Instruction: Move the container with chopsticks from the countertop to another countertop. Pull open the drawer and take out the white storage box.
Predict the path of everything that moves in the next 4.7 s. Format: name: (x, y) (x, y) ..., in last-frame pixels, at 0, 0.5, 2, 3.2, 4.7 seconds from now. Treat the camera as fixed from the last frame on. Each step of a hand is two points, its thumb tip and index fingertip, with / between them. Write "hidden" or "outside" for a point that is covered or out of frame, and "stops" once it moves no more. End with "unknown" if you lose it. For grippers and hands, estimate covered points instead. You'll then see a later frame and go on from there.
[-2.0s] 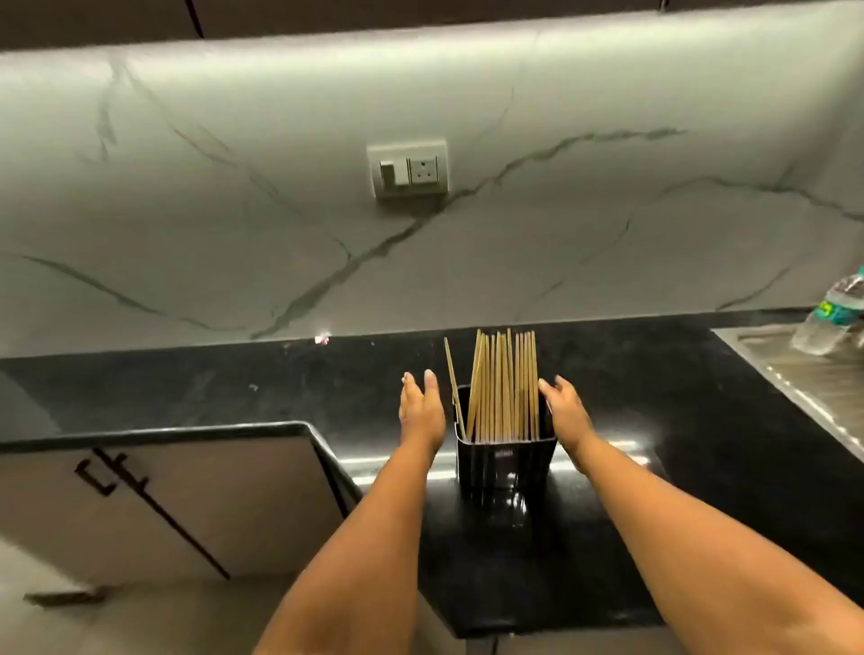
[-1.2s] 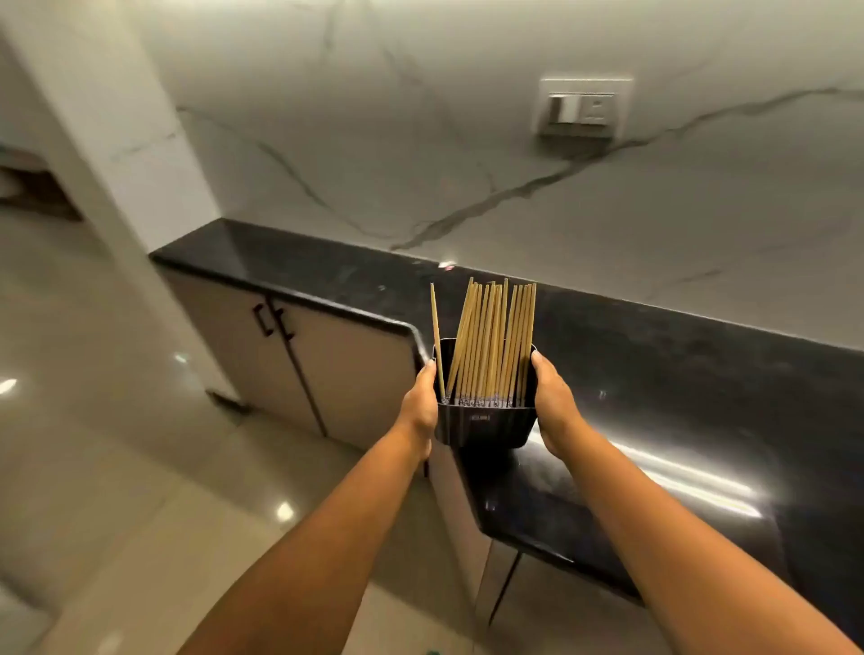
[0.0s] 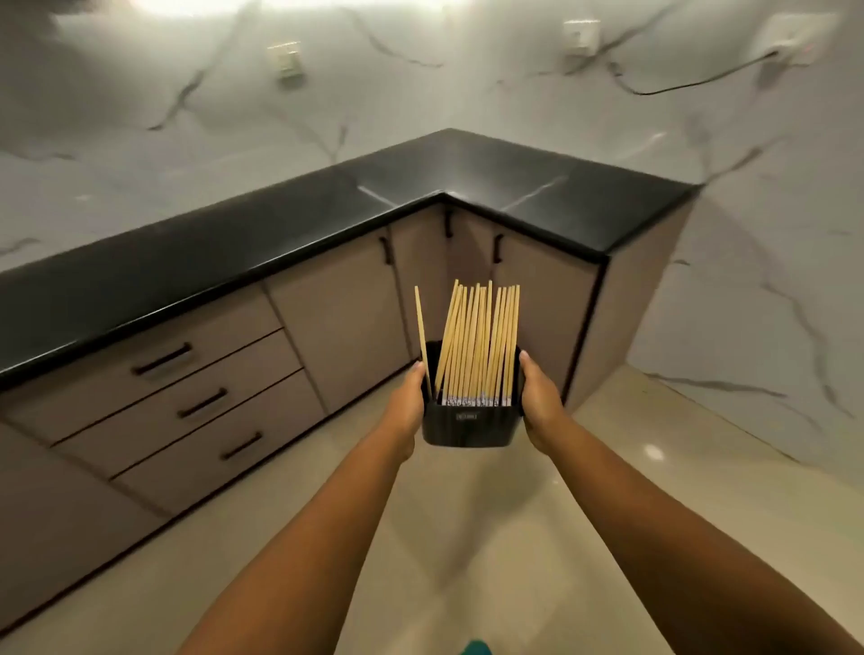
black chopstick container: (470, 411) (198, 413) (74, 285) (68, 277) (68, 277)
top kitchen drawer: (159, 354) (159, 354) (159, 354) (162, 373) (156, 420)
left hand: (421, 364)/(449, 371) (118, 398)/(140, 394) (28, 277)/(35, 271) (144, 378)/(152, 369) (154, 473)/(159, 477)
right hand: (517, 353)/(486, 362) (202, 342)/(186, 362) (83, 237)/(94, 243) (169, 369)/(170, 362) (155, 466)/(177, 456)

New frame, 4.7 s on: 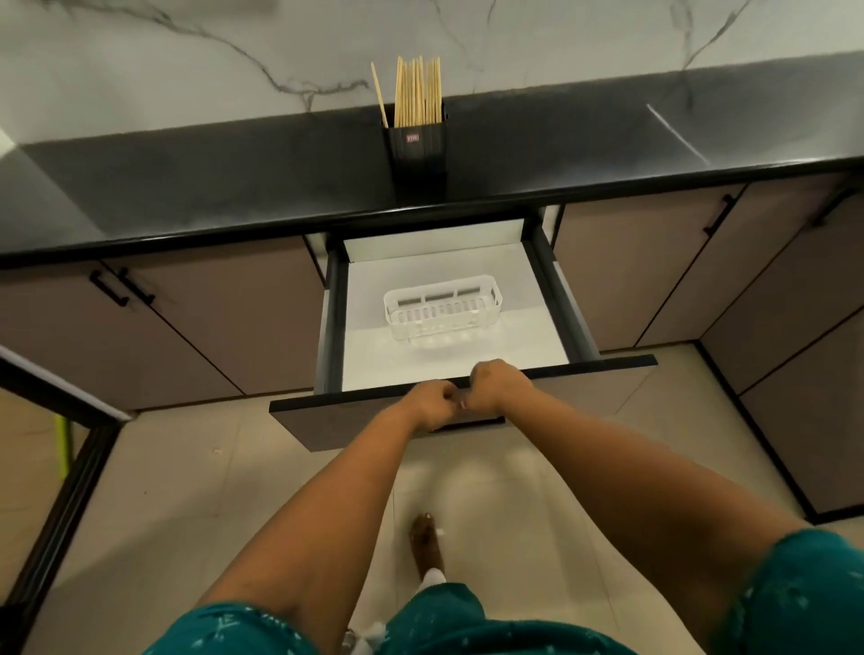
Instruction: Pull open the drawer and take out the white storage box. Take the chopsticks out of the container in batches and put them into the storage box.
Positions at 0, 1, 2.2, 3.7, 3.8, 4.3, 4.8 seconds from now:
top kitchen drawer: (452, 331) (431, 239) stops
white slotted storage box: (443, 308) (441, 302) (439, 278) (439, 278) (439, 278) (439, 278) (441, 300)
bunch of wooden chopsticks: hidden hidden (427, 78) (417, 45) (418, 79) (419, 269) (443, 310)
left hand: (458, 399)/(459, 405) (395, 315)/(388, 314) (412, 100)/(413, 92) (431, 68)/(434, 70) (430, 104)/(436, 104) (426, 267)/(428, 267) (393, 302)/(391, 312)
right hand: (458, 391)/(477, 390) (497, 300)/(498, 306) (428, 94)/(433, 88) (404, 30)/(397, 24) (402, 66)/(396, 61) (448, 290)/(441, 273) (470, 312)/(456, 308)

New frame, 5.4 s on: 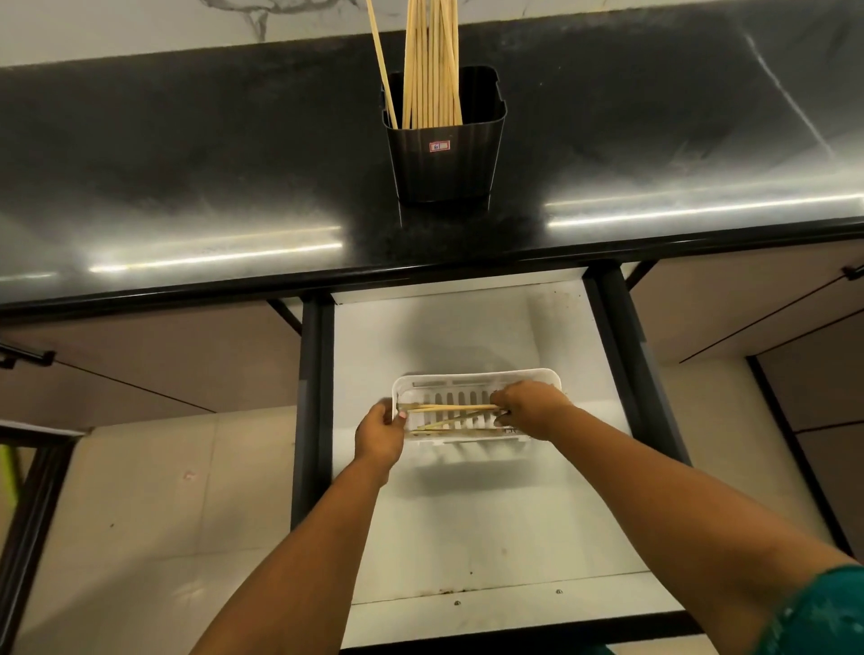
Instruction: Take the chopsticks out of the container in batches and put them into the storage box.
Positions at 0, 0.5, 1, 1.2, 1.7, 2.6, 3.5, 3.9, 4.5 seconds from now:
bunch of wooden chopsticks: hidden hidden hidden hidden hidden hidden (444, 73) (453, 62) (470, 144)
left hand: (401, 412)/(396, 404) (401, 412)/(391, 401) (458, 426)/(446, 400) (471, 436)/(450, 405) (473, 438)/(442, 405) (469, 356)/(454, 338) (427, 98)/(416, 60) (406, 119)/(401, 94) (461, 86)/(462, 82)
right hand: (501, 415)/(492, 406) (512, 407)/(503, 405) (519, 412)/(507, 407) (529, 408)/(522, 403) (530, 416)/(517, 404) (485, 359)/(485, 356) (444, 100)/(459, 102) (453, 85)/(461, 81) (463, 167)/(447, 153)

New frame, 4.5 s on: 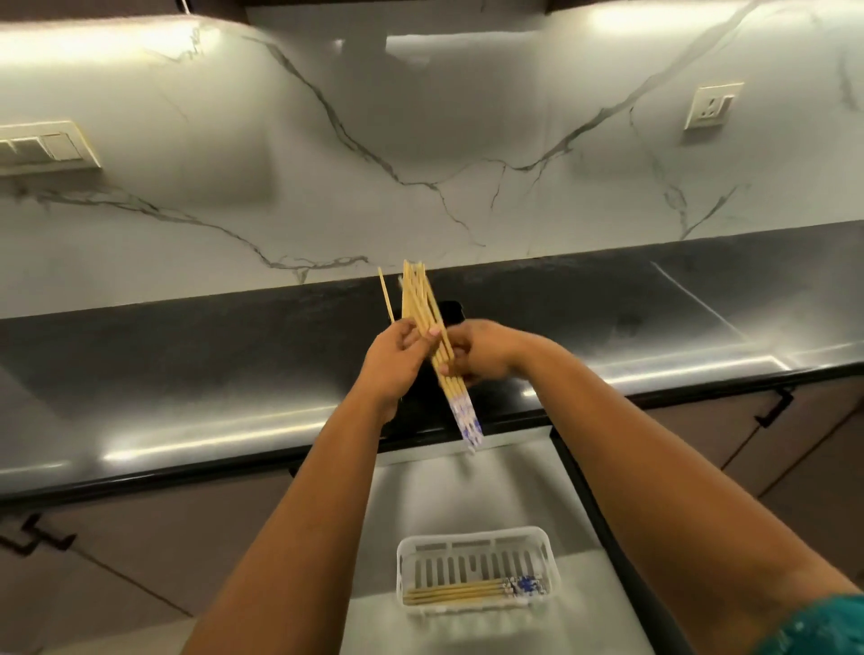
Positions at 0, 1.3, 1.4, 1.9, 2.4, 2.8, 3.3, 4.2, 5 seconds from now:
bunch of wooden chopsticks: (443, 355) (471, 553) (470, 549) (482, 555) (473, 560) (473, 558) (466, 557) (474, 560) (475, 563)
left hand: (435, 330)/(436, 326) (450, 538)/(453, 531) (452, 540)/(456, 535) (411, 550)/(402, 517) (447, 581)/(433, 555) (452, 572)/(445, 565) (407, 550)/(409, 556) (462, 583)/(439, 558) (459, 582)/(445, 547)
right hand: (440, 367)/(430, 360) (497, 571)/(497, 514) (497, 566)/(487, 525) (512, 566)/(502, 545) (520, 566)/(507, 554) (525, 568)/(519, 564) (504, 557)/(495, 549) (524, 562)/(519, 552) (517, 565)/(504, 540)

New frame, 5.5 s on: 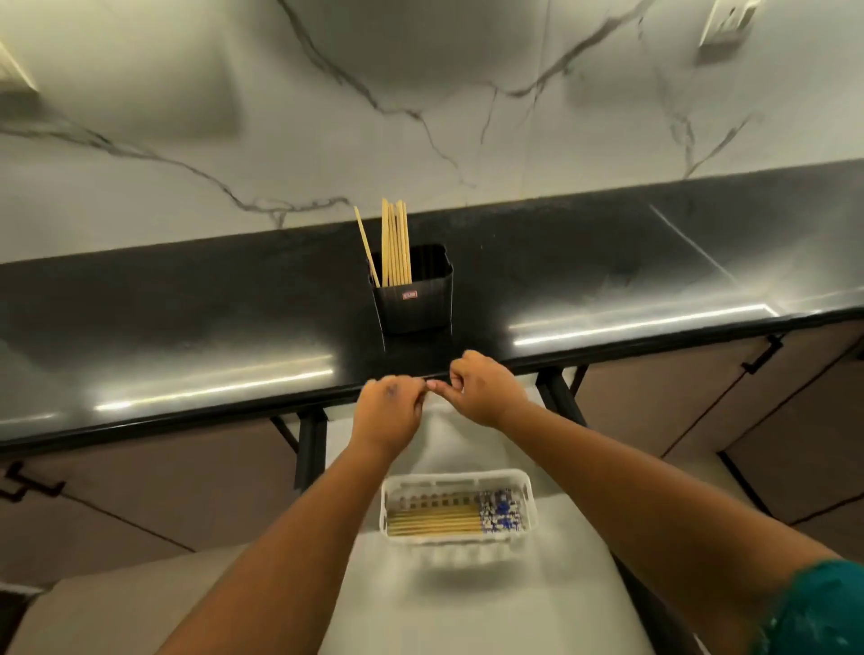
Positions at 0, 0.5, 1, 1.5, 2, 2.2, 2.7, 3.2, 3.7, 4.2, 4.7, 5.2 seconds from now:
bunch of wooden chopsticks: hidden hidden (403, 257) (436, 168) (483, 413) (469, 420) (474, 434) (434, 462) (457, 497) (452, 492) (452, 501) (455, 504)
left hand: (424, 381)/(420, 384) (376, 276)/(359, 240) (376, 280)/(372, 263) (384, 235)/(378, 227) (458, 361)/(470, 359) (430, 383)/(438, 377) (454, 421)/(450, 408) (433, 452)/(434, 445) (387, 488)/(391, 486) (437, 528)/(420, 492) (441, 527)/(415, 501) (445, 525)/(416, 500)
right hand: (431, 376)/(456, 386) (409, 251)/(412, 243) (399, 270)/(406, 269) (423, 182)/(426, 176) (472, 417)/(471, 414) (495, 423)/(498, 432) (590, 408)/(550, 419) (499, 472)/(497, 413) (483, 515)/(471, 496) (485, 509)/(475, 493) (495, 501)/(487, 497) (470, 510)/(482, 501)

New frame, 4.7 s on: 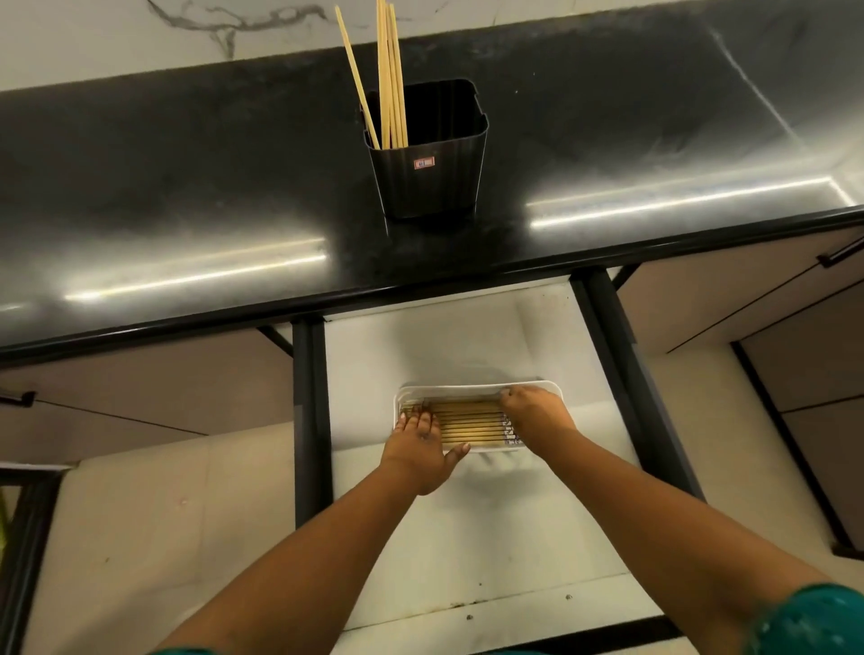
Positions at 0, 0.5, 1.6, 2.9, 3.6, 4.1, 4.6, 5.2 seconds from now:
bunch of wooden chopsticks: hidden hidden hidden hidden hidden (397, 106) (430, 5) (503, 408)
left hand: (462, 442)/(431, 411) (467, 440)/(432, 409) (386, 412)/(395, 427) (410, 367)/(418, 375) (363, 151)/(347, 122) (350, 122)/(355, 112) (367, 93)/(374, 102) (453, 334)/(459, 330)
right hand: (521, 412)/(510, 406) (494, 422)/(504, 409) (578, 383)/(562, 406) (511, 332)/(532, 345) (417, 115)/(426, 105) (395, 133)/(403, 129) (415, 25)/(420, 25) (507, 413)/(492, 415)

